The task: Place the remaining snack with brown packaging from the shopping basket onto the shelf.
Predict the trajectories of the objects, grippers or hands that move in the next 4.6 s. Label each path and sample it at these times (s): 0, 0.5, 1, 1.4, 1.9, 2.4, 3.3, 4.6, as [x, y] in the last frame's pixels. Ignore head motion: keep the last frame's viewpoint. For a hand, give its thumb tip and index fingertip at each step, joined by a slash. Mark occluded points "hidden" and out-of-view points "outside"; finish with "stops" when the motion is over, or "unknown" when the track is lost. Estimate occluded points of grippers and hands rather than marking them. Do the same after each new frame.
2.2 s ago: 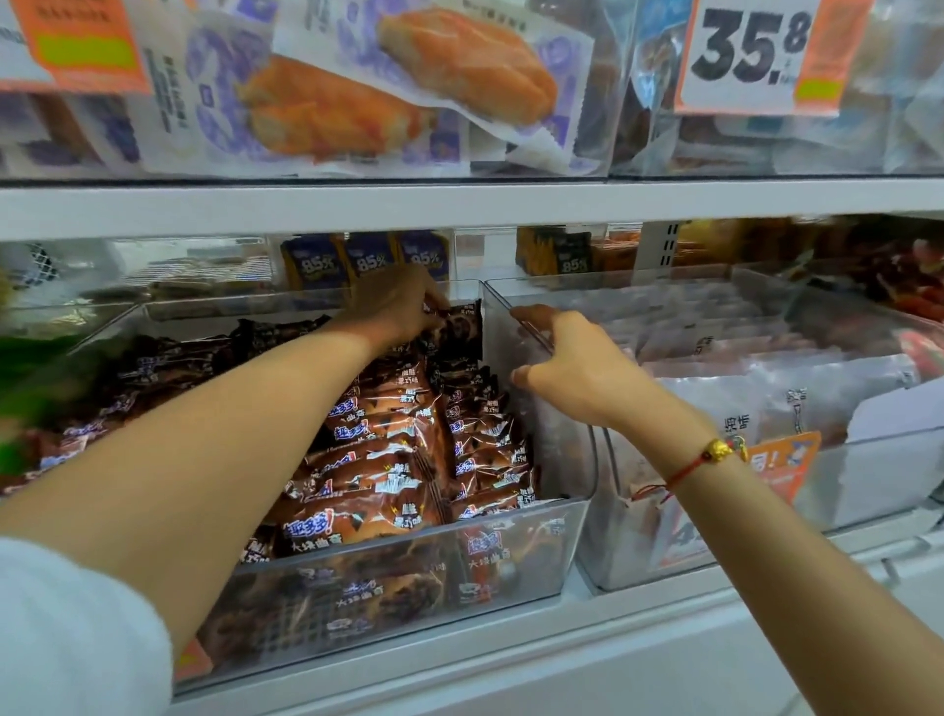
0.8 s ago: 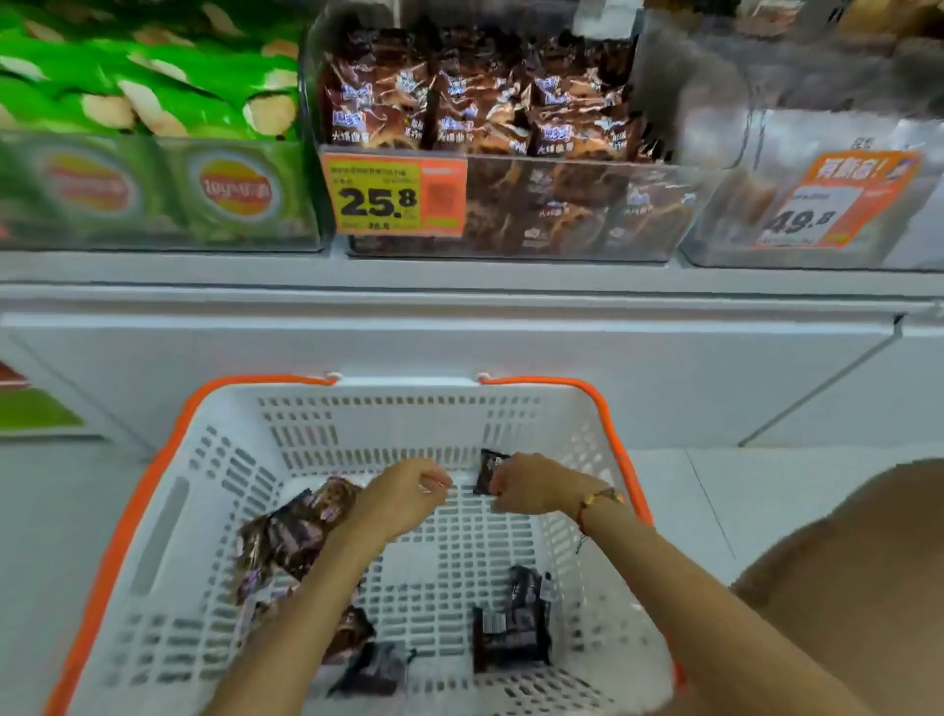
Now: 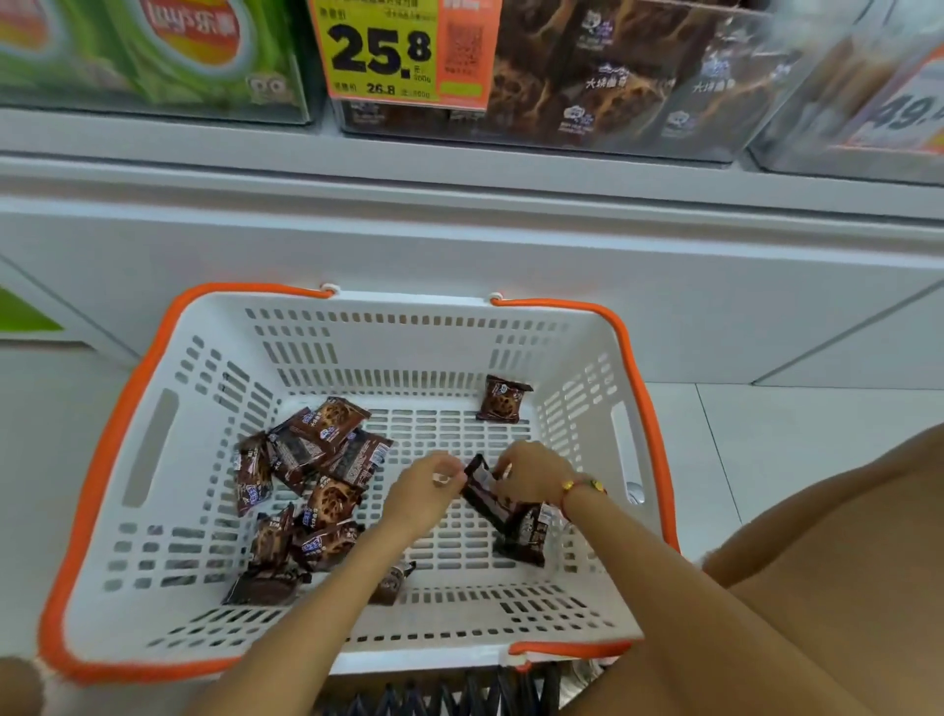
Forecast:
brown cookie packet: [490, 495] [434, 344] [504, 172] outside outside outside outside outside
left hand: [464, 471]/[466, 467] [444, 362]/[440, 336] [484, 221]/[486, 198] outside outside outside outside [509, 336]/[519, 334]
right hand: [488, 479]/[504, 484] [467, 331]/[461, 342] [520, 207]/[527, 185] outside outside outside outside [560, 353]/[553, 353]

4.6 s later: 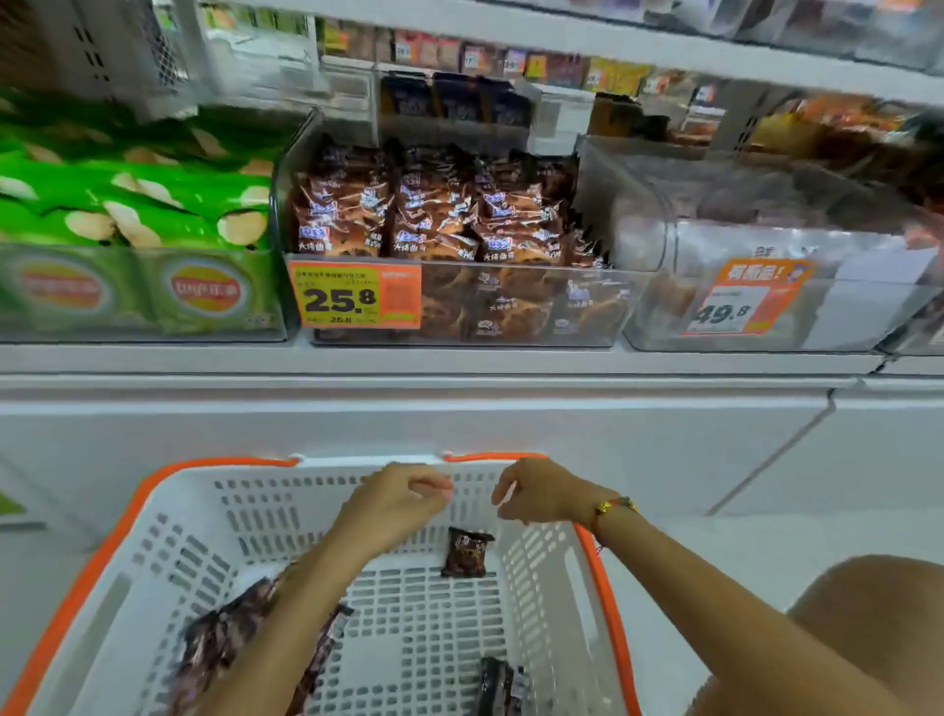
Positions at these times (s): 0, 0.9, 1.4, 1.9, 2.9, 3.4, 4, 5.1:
brown cookie packet: [468, 552] [462, 564] [461, 511] [518, 304] [579, 163] [561, 177] [560, 191] [553, 187]
left hand: [450, 500]/[458, 497] [451, 556]/[452, 563] [438, 519]/[440, 491] [491, 309]/[497, 311] [576, 147]/[559, 139] [540, 177]/[549, 153] [543, 195]/[557, 178] [469, 477]/[482, 472]
right hand: [500, 510]/[496, 510] [470, 568]/[473, 574] [464, 498]/[466, 490] [542, 307]/[548, 289] [622, 206]/[628, 169] [625, 206]/[630, 165] [622, 207]/[630, 163] [522, 499]/[510, 488]

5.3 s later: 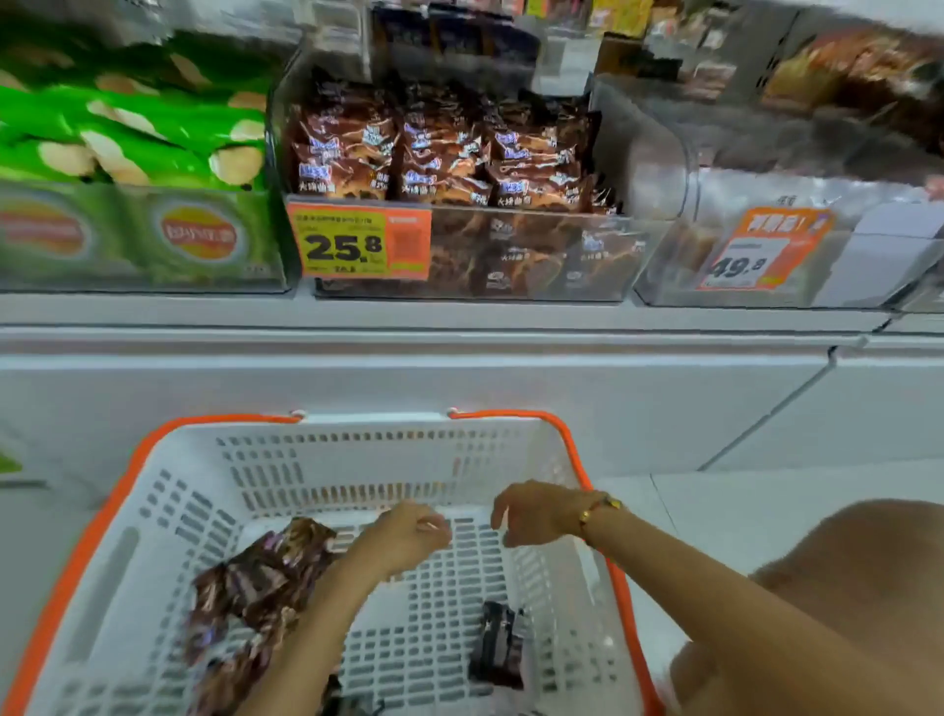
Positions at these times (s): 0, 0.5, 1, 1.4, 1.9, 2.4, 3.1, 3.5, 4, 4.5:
brown cookie packet: [499, 644] [493, 650] [469, 595] [423, 445] [466, 366] [601, 84] [592, 123] [588, 141] stops
left hand: [453, 531]/[459, 531] [475, 670]/[470, 672] [438, 620]/[451, 588] [432, 460]/[426, 440] [454, 360]/[471, 371] [570, 94]/[556, 109] [567, 139]/[566, 113] [573, 141]/[576, 110] [572, 142]/[575, 108] [512, 189]/[530, 166]
right hand: [501, 535]/[495, 520] [501, 645]/[496, 616] [473, 576]/[488, 572] [443, 408]/[442, 430] [477, 320]/[469, 328] [650, 75]/[628, 108] [644, 173]/[647, 129] [644, 173]/[648, 121] [636, 177]/[643, 123] [568, 237]/[554, 218]

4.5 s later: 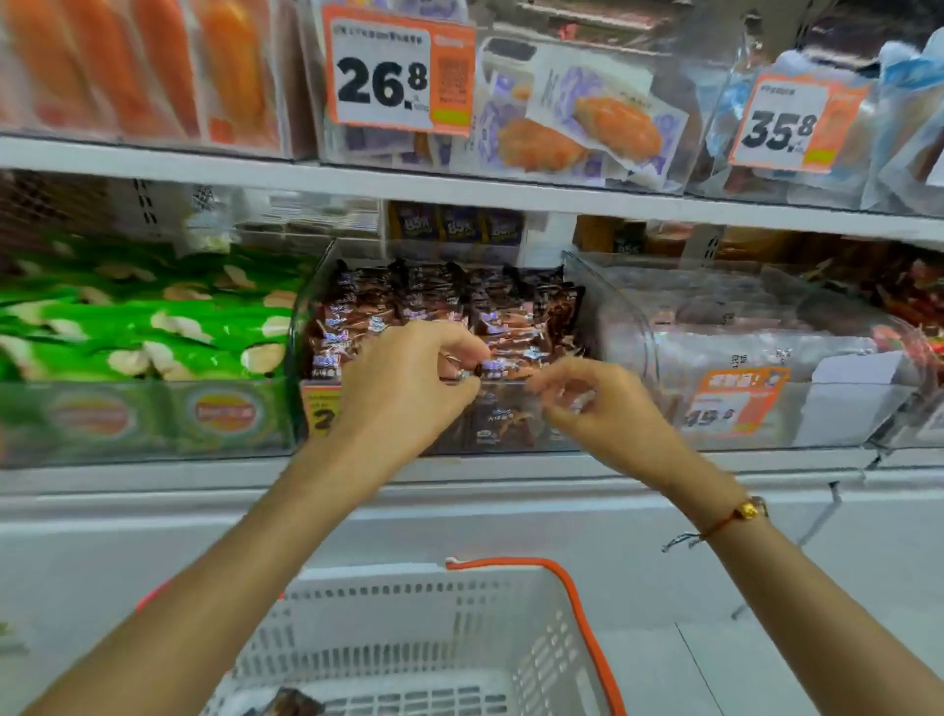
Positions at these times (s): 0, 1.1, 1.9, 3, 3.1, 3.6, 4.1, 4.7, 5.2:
brown cookie packet: hidden outside [445, 653] [588, 323] [582, 304] [573, 291] [567, 310] [568, 310] [563, 320]
left hand: [486, 374]/[500, 357] outside [422, 660]/[415, 612] [579, 308]/[576, 305] [574, 294]/[567, 285] [559, 287]/[556, 272] [548, 306]/[551, 295] [555, 306]/[570, 286] [556, 318]/[573, 299]
right hand: [542, 403]/[527, 389] outside [461, 647]/[441, 618] [597, 283]/[597, 279] [618, 280]/[614, 279] [613, 343]/[617, 289] [609, 350]/[613, 289] [603, 333]/[615, 285] [602, 337]/[611, 294]

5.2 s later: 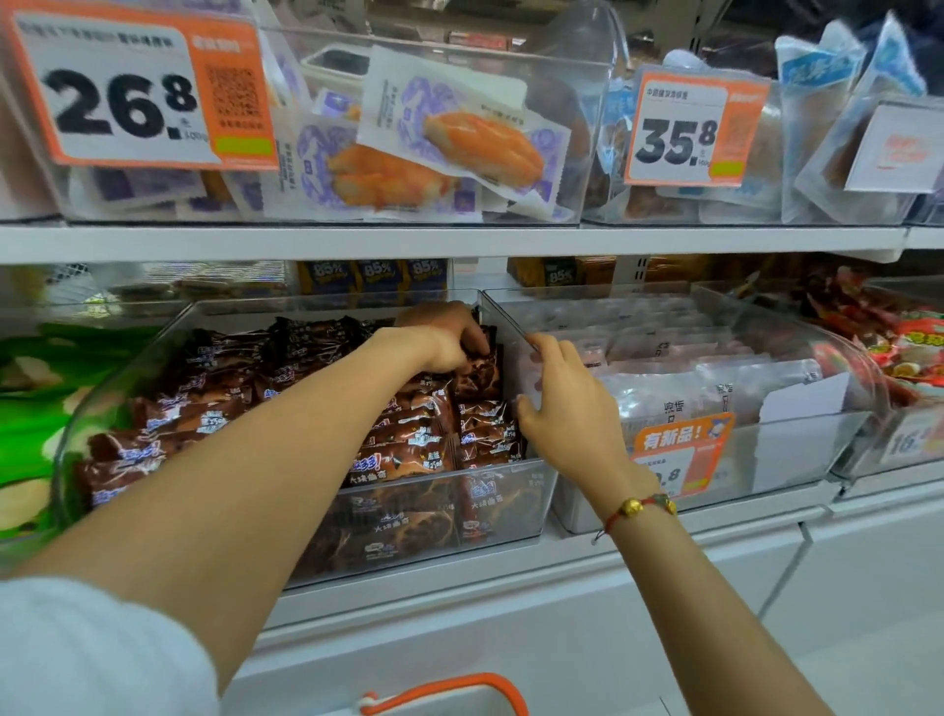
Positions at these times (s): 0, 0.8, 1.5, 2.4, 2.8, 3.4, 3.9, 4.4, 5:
brown cookie packet: [476, 371] [407, 427] [407, 427] [407, 427] hidden hidden hidden hidden hidden
brown cookie packet: outside outside outside outside [317, 515] [478, 356] [483, 374] [481, 385] [480, 383]
left hand: [472, 366]/[491, 341] [189, 674]/[189, 633] outside outside/[269, 715] [342, 492]/[348, 447] [463, 353]/[458, 323] [479, 373]/[482, 336] [472, 384]/[484, 354] [341, 566]/[358, 550]
right hand: [522, 389]/[527, 335] outside outside outside/[282, 707] [385, 483]/[398, 449] [512, 392]/[539, 325] [511, 417]/[530, 336] [514, 421]/[530, 339] [453, 593]/[445, 572]

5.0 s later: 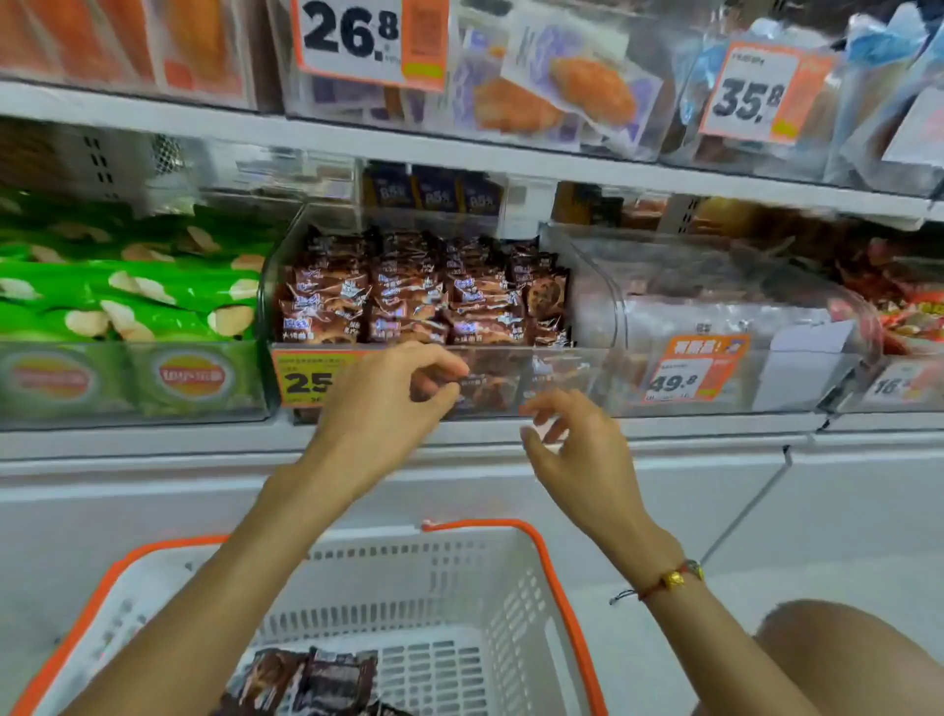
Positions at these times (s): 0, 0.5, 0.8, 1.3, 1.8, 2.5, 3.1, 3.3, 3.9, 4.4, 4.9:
brown cookie packet: outside outside outside outside [394, 584] [503, 301] [569, 287] [562, 281] [549, 307] stops
left hand: [453, 397]/[467, 387] outside outside outside [363, 540]/[382, 552] [486, 312]/[471, 265] [566, 285]/[555, 259] [555, 285]/[550, 259] [546, 299]/[545, 274] [546, 299]/[556, 278] [448, 374]/[456, 364]
right hand: [519, 435]/[515, 420] outside outside outside [395, 603]/[394, 596] [532, 332]/[532, 297] [583, 282]/[589, 243] [576, 282]/[592, 238] [569, 337]/[586, 274] [571, 337]/[579, 290] [498, 418]/[485, 409]

